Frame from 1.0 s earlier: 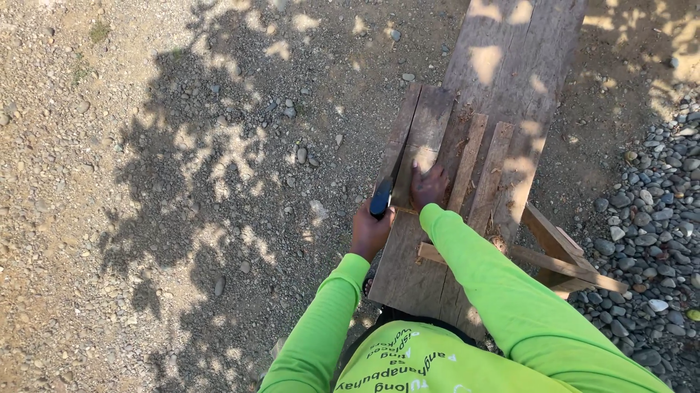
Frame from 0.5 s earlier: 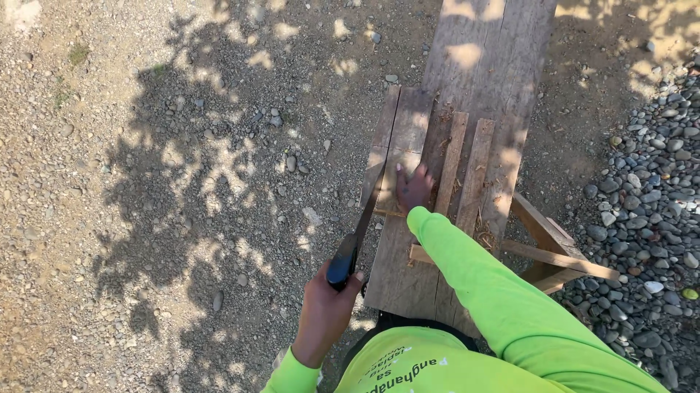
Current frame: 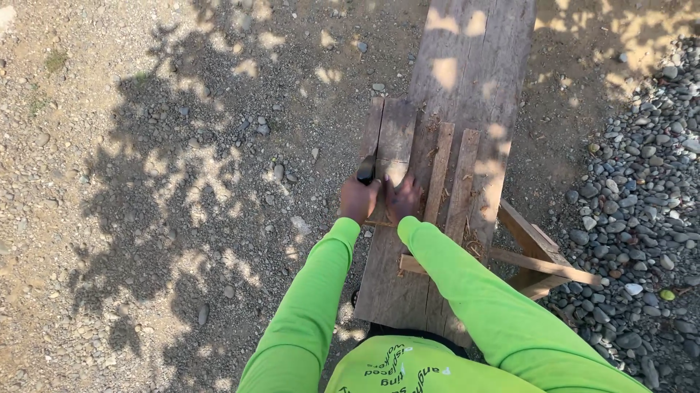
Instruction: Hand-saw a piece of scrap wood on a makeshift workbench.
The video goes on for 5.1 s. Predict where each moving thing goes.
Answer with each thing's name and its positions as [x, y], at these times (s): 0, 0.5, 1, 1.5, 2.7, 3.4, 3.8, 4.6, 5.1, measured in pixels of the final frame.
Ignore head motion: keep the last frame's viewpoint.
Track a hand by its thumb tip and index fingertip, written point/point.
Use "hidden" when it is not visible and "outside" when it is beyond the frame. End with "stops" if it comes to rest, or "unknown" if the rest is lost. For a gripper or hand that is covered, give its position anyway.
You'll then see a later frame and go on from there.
hand saw with dark blue handle: [367, 168] [366, 177] [337, 271] [362, 203] [361, 200] [351, 261] [349, 271] [345, 293] [360, 201]
left hand: [377, 179]/[371, 175] [376, 188]/[368, 182] [344, 307]/[335, 314] [372, 219]/[364, 220] [371, 220]/[366, 225] [360, 293]/[354, 299] [357, 310]/[350, 319] [349, 334]/[341, 341] [371, 221]/[364, 224]
right hand: [385, 177]/[408, 169] [386, 177]/[405, 176] [385, 178]/[407, 179] [385, 178]/[403, 181] [385, 179]/[405, 180] [386, 177]/[404, 184] [385, 179]/[404, 180] stops

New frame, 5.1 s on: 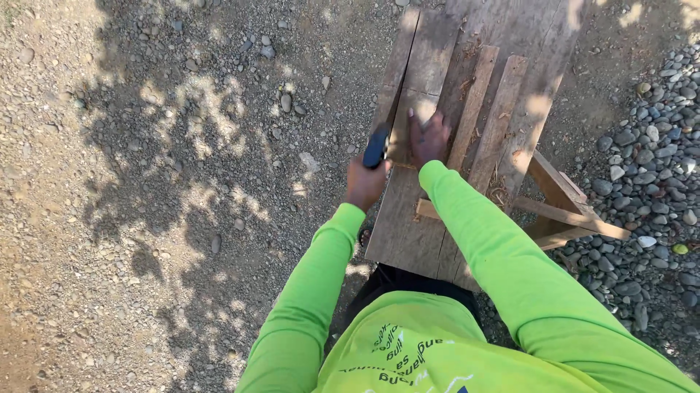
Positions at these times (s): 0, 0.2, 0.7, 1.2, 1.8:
hand saw with dark blue handle: [378, 140] [384, 117] [360, 219] [378, 159] [365, 201]
left hand: [389, 162]/[381, 165] [397, 134]/[391, 130] [365, 260]/[357, 266] [389, 184]/[382, 190] [373, 238]/[366, 246]

